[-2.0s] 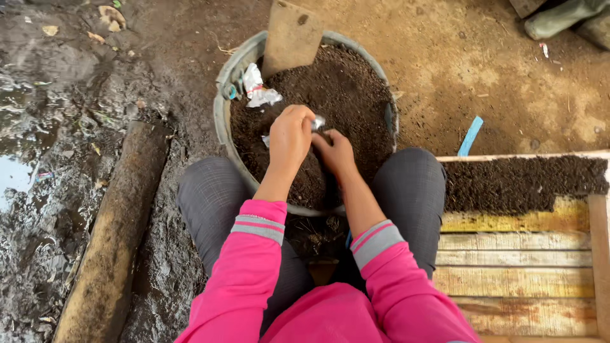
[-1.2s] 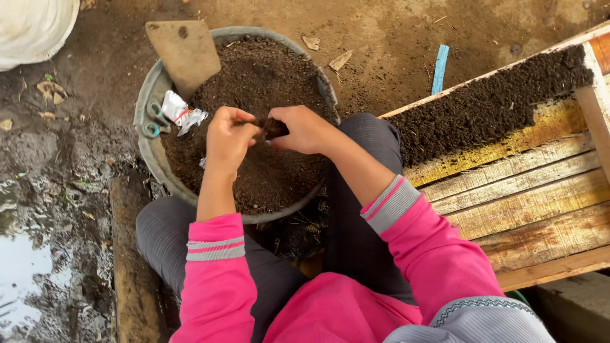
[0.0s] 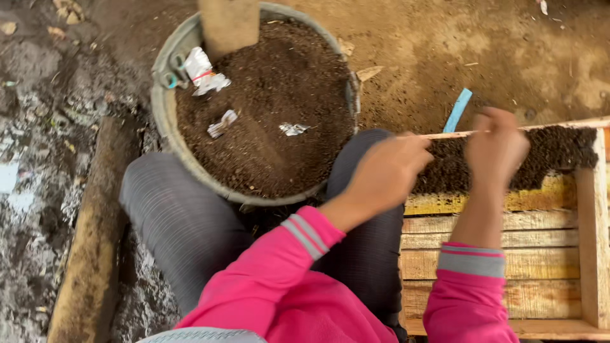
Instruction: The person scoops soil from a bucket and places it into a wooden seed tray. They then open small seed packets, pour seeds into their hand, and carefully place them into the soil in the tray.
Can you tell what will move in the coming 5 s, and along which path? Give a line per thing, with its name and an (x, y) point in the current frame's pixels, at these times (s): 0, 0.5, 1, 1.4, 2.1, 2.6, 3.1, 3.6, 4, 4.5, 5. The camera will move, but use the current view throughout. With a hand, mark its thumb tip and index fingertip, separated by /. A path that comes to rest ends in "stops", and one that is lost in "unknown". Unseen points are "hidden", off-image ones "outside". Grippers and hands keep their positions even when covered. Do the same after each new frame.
small clear plastic seedling bag: (294, 129) (272, 110) (253, 105) (258, 108) (282, 131) (285, 133) (558, 181) hidden hidden hidden hidden
small clear plastic seedling bag: hidden hidden hidden hidden (248, 114) (248, 114) (248, 114) (248, 114) (248, 114) (264, 127) (245, 108)
left hand: (424, 164)/(427, 158) (242, 113)/(240, 98) (241, 97)/(241, 105) (262, 112)/(259, 114) (270, 125)/(275, 119) (277, 138)/(281, 122) (452, 214)/(470, 207) (428, 218)/(447, 212) (325, 132)/(328, 129) (251, 121)/(256, 117) (236, 103)/(234, 112)
right hand: (487, 119)/(481, 112) (271, 114)/(271, 113) (256, 107)/(260, 104) (262, 105)/(260, 107) (302, 94)/(289, 106) (275, 146)/(276, 137) (543, 185)/(556, 183) (540, 188)/(547, 178) (348, 105)/(341, 93) (260, 123)/(262, 120) (241, 107)/(239, 109)

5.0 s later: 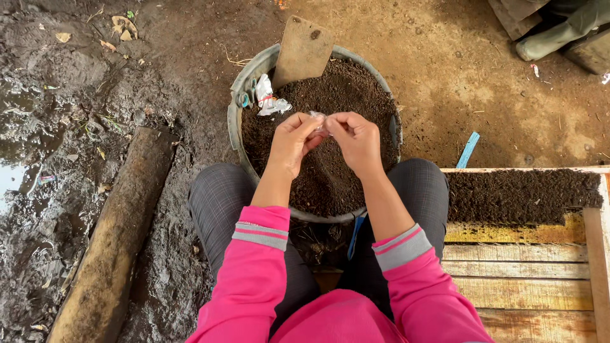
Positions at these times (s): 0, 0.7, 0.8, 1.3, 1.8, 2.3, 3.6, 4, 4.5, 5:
small clear plastic seedling bag: (319, 123) (330, 129) (340, 145) (337, 146) (542, 191) (557, 219) hidden hidden hidden hidden
small clear plastic seedling bag: hidden hidden hidden hidden (362, 139) (362, 139) (329, 128) (327, 147) (322, 139) (344, 154)
left hand: (322, 117)/(317, 125) (321, 129)/(328, 127) (333, 143)/(337, 134) (333, 144)/(335, 134) (457, 175)/(451, 177) (491, 252)/(493, 249) (336, 133)/(335, 138) (323, 149)/(321, 138) (310, 133)/(312, 133) (338, 157)/(341, 146)
right hand: (330, 121)/(326, 122) (344, 125)/(336, 130) (376, 114)/(360, 119) (338, 159)/(337, 134) (535, 194)/(548, 190) (558, 221)/(558, 217) (335, 140)/(335, 137) (337, 152)/(337, 154) (329, 147)/(340, 147) (378, 122)/(367, 133)

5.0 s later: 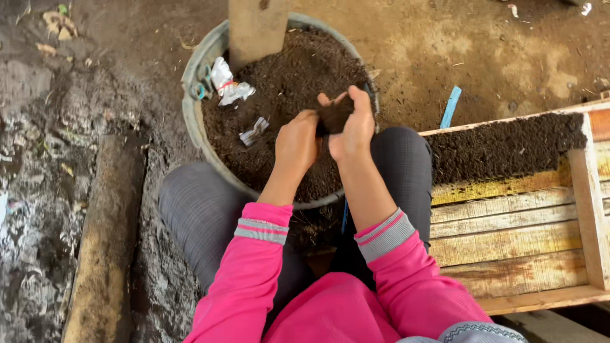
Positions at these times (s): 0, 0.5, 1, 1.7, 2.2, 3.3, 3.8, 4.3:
small clear plastic seedling bag: (321, 128) (335, 125) (560, 161) (564, 156) hidden hidden hidden hidden
small clear plastic seedling bag: hidden hidden hidden hidden hidden (289, 115) (320, 121) (395, 115)
left hand: (316, 131)/(317, 119) (325, 125)/(322, 113) (481, 205)/(492, 196) (466, 205)/(481, 197) (273, 118)/(269, 106) (274, 110)/(278, 112) (308, 136)/(310, 125) (376, 106)/(371, 97)
right hand: (351, 88)/(342, 101) (321, 142)/(319, 116) (546, 164)/(564, 158) (566, 168)/(566, 154) (341, 108)/(333, 93) (293, 122)/(301, 123) (331, 90)/(320, 103) (388, 125)/(388, 108)

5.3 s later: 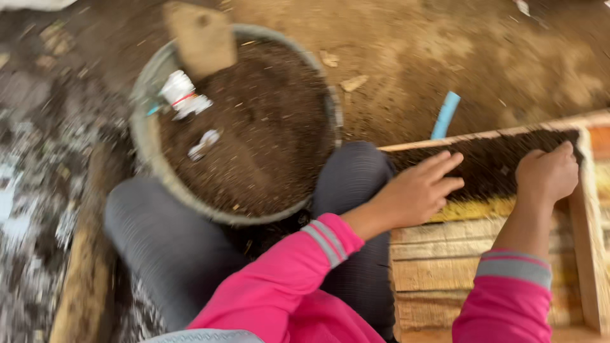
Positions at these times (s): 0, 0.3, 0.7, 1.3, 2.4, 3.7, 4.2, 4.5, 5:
small clear plastic seedling bag: hidden hidden hidden (222, 155) (255, 148) (263, 150) (493, 156) (571, 184) hidden
bundle of flat clear plastic bags: (203, 145) (211, 134) (211, 141) hidden (197, 151) stops
left hand: (431, 195)/(452, 181) (204, 137)/(201, 128) (205, 147)/(199, 154) (208, 145)/(205, 140) (243, 151)/(249, 136) (241, 129)/(264, 140) (434, 185)/(433, 171) (432, 240)/(447, 229) (417, 204)/(427, 196)
right hand: (539, 153)/(550, 150) (280, 128)/(275, 113) (245, 140)/(251, 144) (249, 140)/(253, 140) (260, 161)/(259, 130) (251, 113)/(263, 112) (478, 163)/(490, 155) (562, 189)/(574, 185) (555, 166)/(565, 161)

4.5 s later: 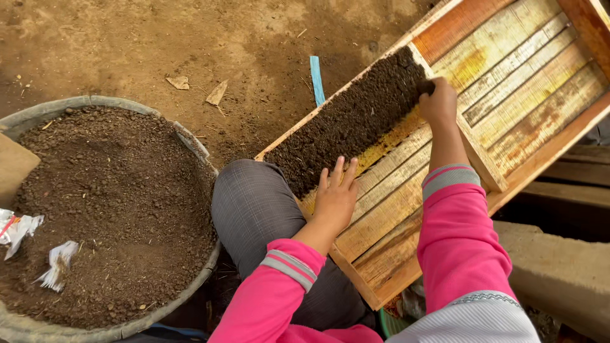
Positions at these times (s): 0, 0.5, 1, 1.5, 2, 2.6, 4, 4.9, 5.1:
small clear plastic seedling bag: hidden hidden hidden (48, 254) (89, 224) (130, 227) (433, 101) hidden hidden
bundle of flat clear plastic bags: (58, 265) (58, 265) (72, 241) (65, 256) (57, 273) stops
left hand: (350, 198)/(356, 181) (306, 184)/(310, 172) (70, 255)/(65, 257) (52, 263)/(51, 266) (81, 232)/(87, 225) (127, 236)/(125, 220) (338, 184)/(350, 151) (305, 151)/(298, 135) (304, 151)/(299, 135)
right hand: (422, 95)/(428, 87) (407, 81)/(412, 72) (91, 217)/(92, 207) (70, 252)/(71, 250) (109, 212)/(115, 214) (133, 233)/(100, 203) (435, 109)/(435, 91) (307, 188)/(330, 177) (311, 179)/(338, 173)

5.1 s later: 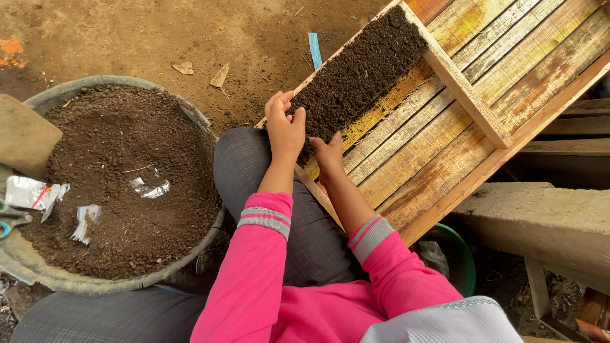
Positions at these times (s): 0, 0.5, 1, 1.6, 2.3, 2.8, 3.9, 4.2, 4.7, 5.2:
left hand: (299, 109)/(294, 95) (305, 109)/(298, 96) (306, 111)/(299, 98) (309, 111)/(301, 100) (309, 111)/(301, 99) (308, 109)/(300, 99) (300, 107)/(293, 98) (300, 107)/(293, 99) (310, 114)/(302, 103) (312, 116)/(303, 105)
right hand: (309, 139)/(337, 135) (327, 114)/(359, 115) (351, 93)/(381, 97) (374, 70)/(405, 76) (405, 58)/(423, 60) (421, 67)/(421, 68) (331, 160)/(320, 146) (340, 150)/(332, 133) (358, 138)/(354, 115) (375, 124)/(375, 99)

